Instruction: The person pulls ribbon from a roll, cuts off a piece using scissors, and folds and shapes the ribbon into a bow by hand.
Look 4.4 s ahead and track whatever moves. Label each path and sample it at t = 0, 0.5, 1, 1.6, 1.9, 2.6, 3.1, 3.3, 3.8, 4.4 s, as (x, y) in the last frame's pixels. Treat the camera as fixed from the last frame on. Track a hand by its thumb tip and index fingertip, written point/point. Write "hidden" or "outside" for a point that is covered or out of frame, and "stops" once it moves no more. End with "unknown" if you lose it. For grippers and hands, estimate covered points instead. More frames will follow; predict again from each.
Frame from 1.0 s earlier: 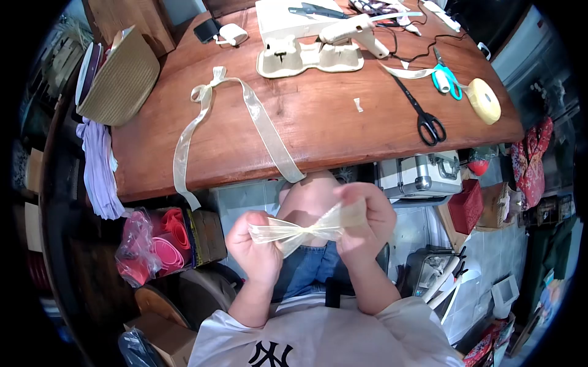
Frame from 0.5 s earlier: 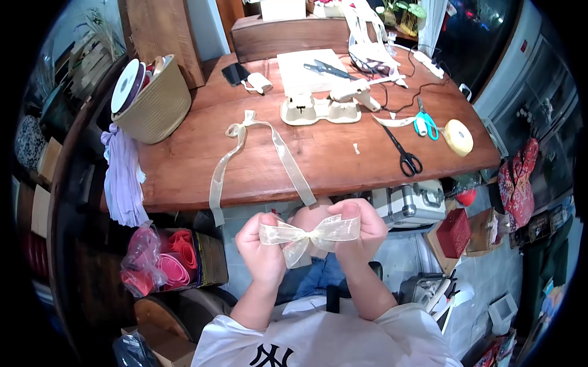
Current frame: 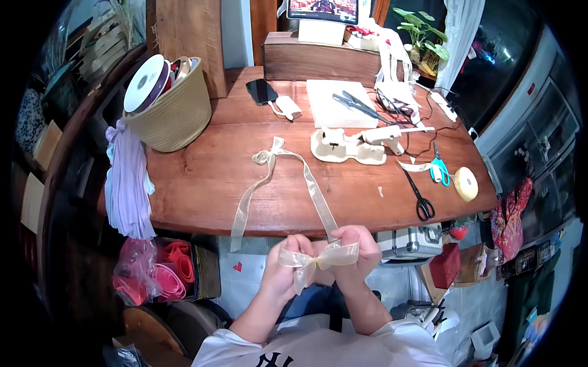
sheer cream ribbon bow with short tails: (316, 260) (285, 225) (291, 224) (301, 222) (302, 227) (299, 225) (300, 227) (302, 226) (299, 228) (296, 219)
left hand: (289, 236)/(308, 256) (264, 209)/(266, 223) (259, 209)/(263, 222) (276, 198)/(292, 216) (273, 201)/(288, 221) (268, 203)/(276, 217) (276, 209)/(273, 215) (275, 212)/(272, 217) (268, 213)/(266, 222) (272, 205)/(267, 209)
right hand: (347, 230)/(335, 234) (309, 195)/(304, 204) (316, 200)/(313, 213) (322, 199)/(317, 210) (328, 202)/(316, 212) (328, 196)/(304, 213) (326, 193)/(298, 220) (331, 191)/(295, 219) (325, 199)/(298, 208) (310, 203)/(317, 201)

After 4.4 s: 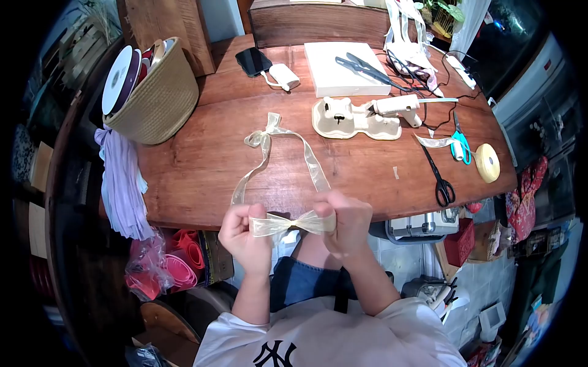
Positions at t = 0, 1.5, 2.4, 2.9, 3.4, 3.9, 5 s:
sheer cream ribbon bow with short tails: (293, 223) (304, 220) (307, 223) (296, 222) (302, 215) (295, 224) (305, 215)
left hand: (264, 206)/(258, 210) (269, 215)/(283, 215) (274, 218)/(283, 216) (257, 211)/(273, 214) (265, 198)/(276, 196) (251, 217)/(281, 221) (266, 201)/(289, 218)
right hand: (307, 205)/(318, 197) (332, 195)/(333, 195) (323, 188)/(324, 189) (321, 190)/(321, 200) (327, 183)/(322, 200) (330, 194)/(325, 218) (337, 186)/(325, 204)

